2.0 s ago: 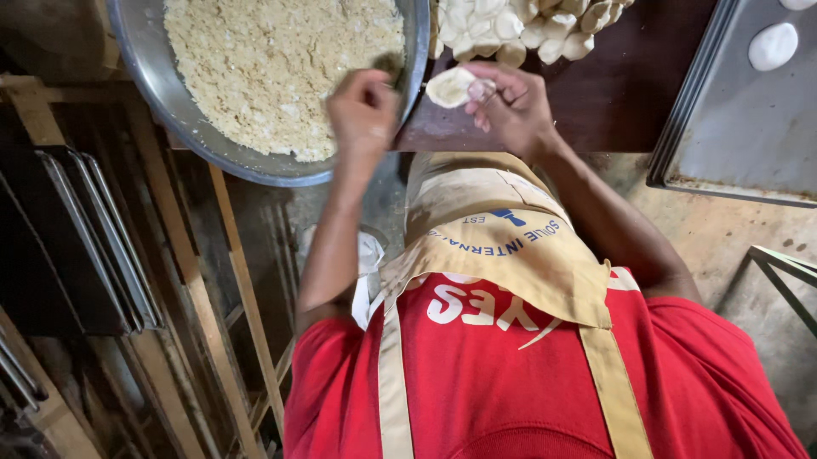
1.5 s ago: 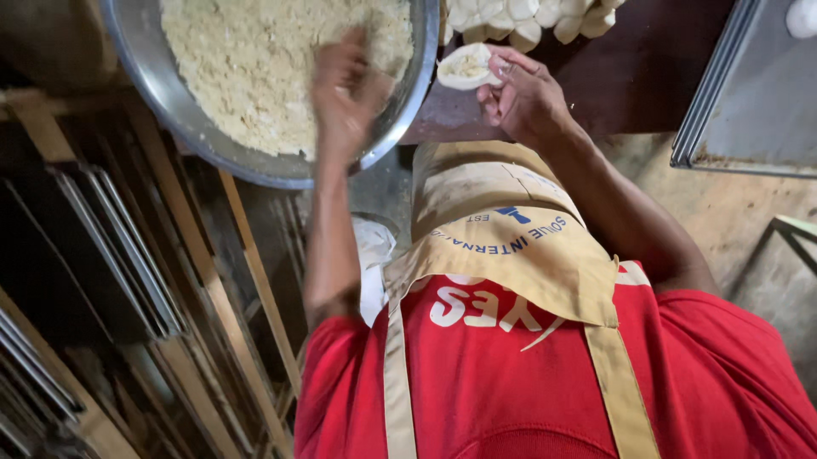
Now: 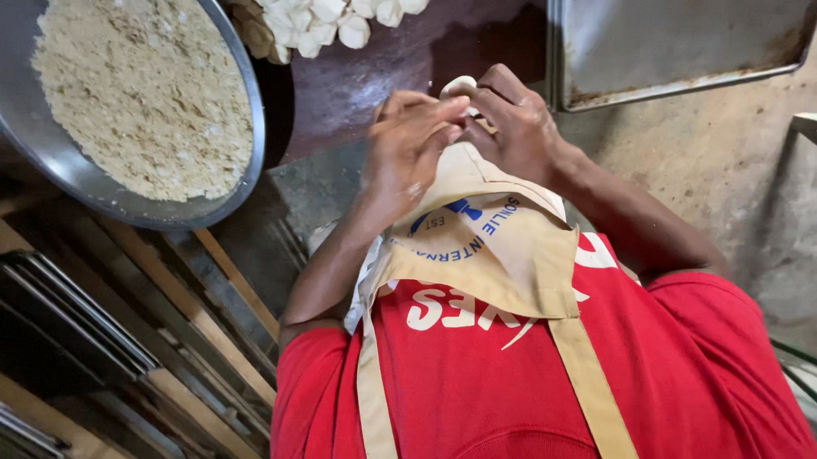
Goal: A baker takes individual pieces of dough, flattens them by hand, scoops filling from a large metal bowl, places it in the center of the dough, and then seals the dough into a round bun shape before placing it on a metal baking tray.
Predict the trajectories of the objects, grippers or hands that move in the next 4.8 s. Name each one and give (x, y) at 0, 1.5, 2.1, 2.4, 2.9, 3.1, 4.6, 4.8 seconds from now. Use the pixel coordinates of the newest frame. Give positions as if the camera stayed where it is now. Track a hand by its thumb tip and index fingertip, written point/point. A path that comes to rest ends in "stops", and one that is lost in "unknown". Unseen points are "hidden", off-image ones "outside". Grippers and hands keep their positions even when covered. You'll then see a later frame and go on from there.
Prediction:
white dough piece: (460, 93) (443, 57) (446, 62) (450, 75) outside stops
left hand: (455, 129)/(458, 110) (432, 71)/(437, 64) (408, 87)/(406, 63) (370, 92)/(376, 84) (456, 56)/(458, 46) (450, 71)/(450, 64) (349, 130)/(349, 122) (386, 138)/(384, 131)
right hand: (454, 117)/(450, 94) (439, 120)/(441, 66) (456, 48)/(456, 24) (473, 70)/(470, 71) outside outside unknown

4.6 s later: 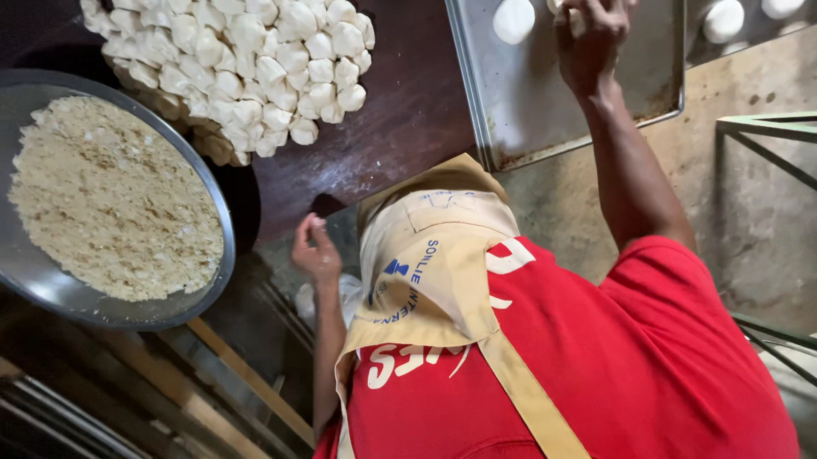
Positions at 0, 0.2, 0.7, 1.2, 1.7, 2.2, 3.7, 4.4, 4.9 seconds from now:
white dough piece: hidden hidden hidden hidden hidden (294, 190) (217, 234) hidden hidden
left hand: (313, 221)/(312, 214) (347, 224)/(344, 217) (266, 233)/(264, 225) (220, 252)/(201, 229) (332, 201)/(331, 185) (260, 169)/(282, 152) (188, 238)/(204, 229) (151, 339)/(163, 314) (83, 305)/(101, 284)

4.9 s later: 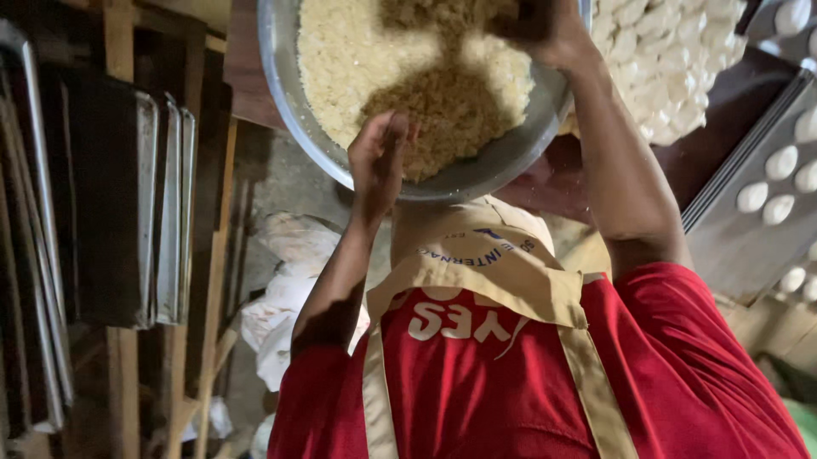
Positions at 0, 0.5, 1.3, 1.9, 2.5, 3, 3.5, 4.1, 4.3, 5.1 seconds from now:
white dough piece: hidden hidden (518, 118) (516, 116) (497, 123) (580, 169) (605, 191) (603, 183) (632, 201) (708, 248)
left hand: (400, 125)/(407, 117) (390, 150)/(394, 154) (498, 110)/(486, 70) (472, 109)/(465, 88) (485, 123)/(483, 102) (560, 165)/(558, 141) (587, 186)/(590, 163) (590, 178)/(607, 162) (631, 198)/(644, 180) (692, 260)/(710, 261)

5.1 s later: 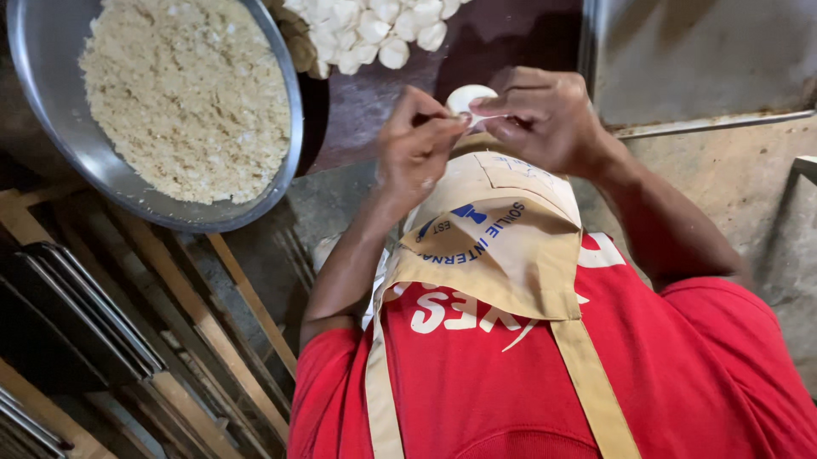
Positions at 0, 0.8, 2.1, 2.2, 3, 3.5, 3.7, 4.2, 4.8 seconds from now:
white dough piece: (471, 103) (487, 91) (500, 57) (500, 55) hidden hidden hidden outside outside
left hand: (468, 128)/(470, 121) (473, 114)/(468, 78) (483, 103)/(496, 64) (478, 99)/(497, 60) (450, 57)/(454, 49) (494, 97)/(494, 91) (478, 97)/(477, 91) (411, 119)/(414, 110) (430, 36)/(442, 27)
right hand: (481, 116)/(472, 108) (480, 101)/(488, 71) (479, 121)/(490, 64) (489, 112)/(487, 61) outside outside outside outside (456, 37)/(468, 18)

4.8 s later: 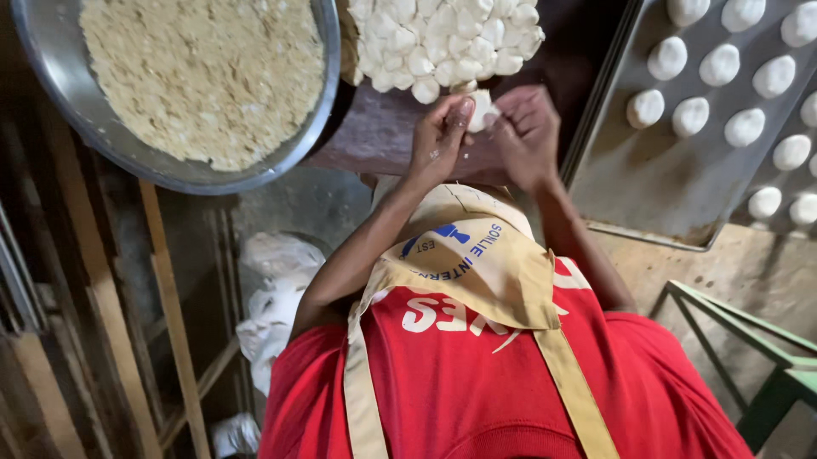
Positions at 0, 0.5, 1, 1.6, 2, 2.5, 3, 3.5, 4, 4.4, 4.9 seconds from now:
white dough piece: (479, 111) (408, 142) (353, 107) (285, 65) (301, 89) (288, 100) (269, 106) (257, 105) (319, 125) (460, 156) (476, 179)
left hand: (470, 106)/(478, 102) (391, 131)/(394, 124) (145, 177)/(200, 150) (246, 123)/(235, 118) (203, 88)/(209, 73) (204, 103)/(214, 82) (243, 113)/(255, 100) (251, 115)/(239, 88) (318, 122)/(301, 99) (445, 161)/(452, 135) (474, 179)/(477, 160)
right hand: (487, 114)/(503, 106) (407, 145)/(408, 149) (369, 47)/(363, 50) (281, 63)/(280, 64) (301, 81)/(296, 85) (286, 91)/(286, 99) (279, 114)/(279, 112) (260, 113)/(249, 85) (332, 123)/(317, 97) (462, 162)/(458, 134) (487, 184)/(484, 158)

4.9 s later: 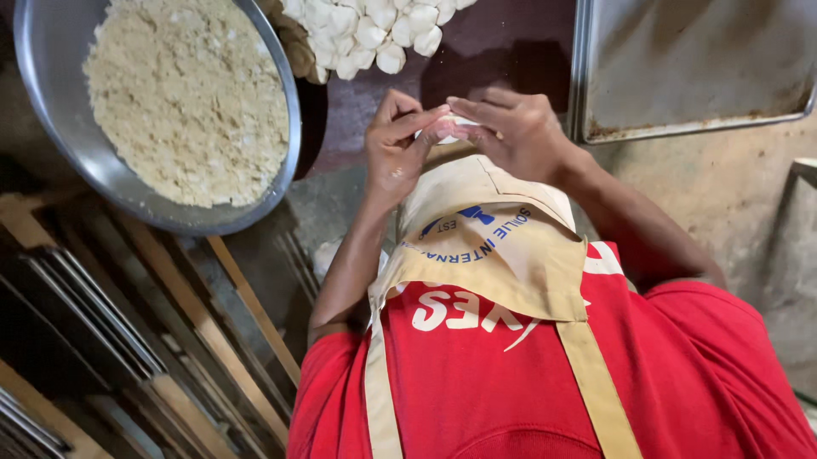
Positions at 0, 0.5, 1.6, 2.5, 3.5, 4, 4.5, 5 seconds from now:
white dough piece: (449, 126) (463, 100) (513, 75) (514, 72) (652, 22) stops
left hand: (446, 127)/(443, 106) (458, 121)/(460, 124) (509, 78)/(511, 75) (485, 81)/(494, 59) (483, 118)/(483, 113) (459, 141)/(459, 134) (372, 132)/(377, 123) (347, 85)/(363, 78)
right hand: (468, 127)/(453, 100) (455, 127)/(459, 93) (517, 96)/(520, 72) (528, 62)/(531, 44) (601, 82)/(625, 53) (603, 66)/(630, 20) outside (375, 90)/(379, 75)

